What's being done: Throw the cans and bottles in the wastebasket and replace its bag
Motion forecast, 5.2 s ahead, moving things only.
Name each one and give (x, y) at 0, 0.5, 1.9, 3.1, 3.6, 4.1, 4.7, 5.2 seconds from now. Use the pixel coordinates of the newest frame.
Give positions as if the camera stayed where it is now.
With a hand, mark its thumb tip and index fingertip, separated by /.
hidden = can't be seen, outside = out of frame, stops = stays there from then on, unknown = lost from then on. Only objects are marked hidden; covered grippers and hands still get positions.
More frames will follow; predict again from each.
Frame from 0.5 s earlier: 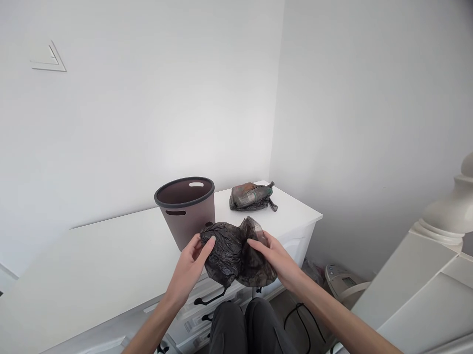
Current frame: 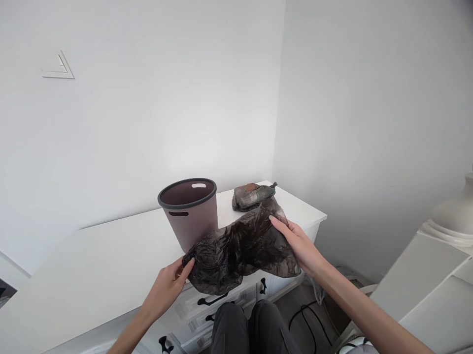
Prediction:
empty black plastic trash bag: (240, 250) (238, 260) (220, 264) (214, 296) (149, 298) (156, 202) (175, 194) (192, 202)
left hand: (197, 260)/(190, 277) (214, 244)/(214, 237) (193, 220)/(172, 242) (162, 304)/(178, 255) (101, 258)/(123, 262) (65, 227)/(84, 198) (132, 164)/(139, 121) (160, 199)/(161, 170)
right hand: (273, 217)/(262, 216) (260, 217)/(255, 236) (268, 215)/(277, 236) (302, 311)/(345, 328) (173, 304)/(151, 316) (194, 228)/(181, 192) (169, 194)/(174, 185) (178, 202)/(172, 197)

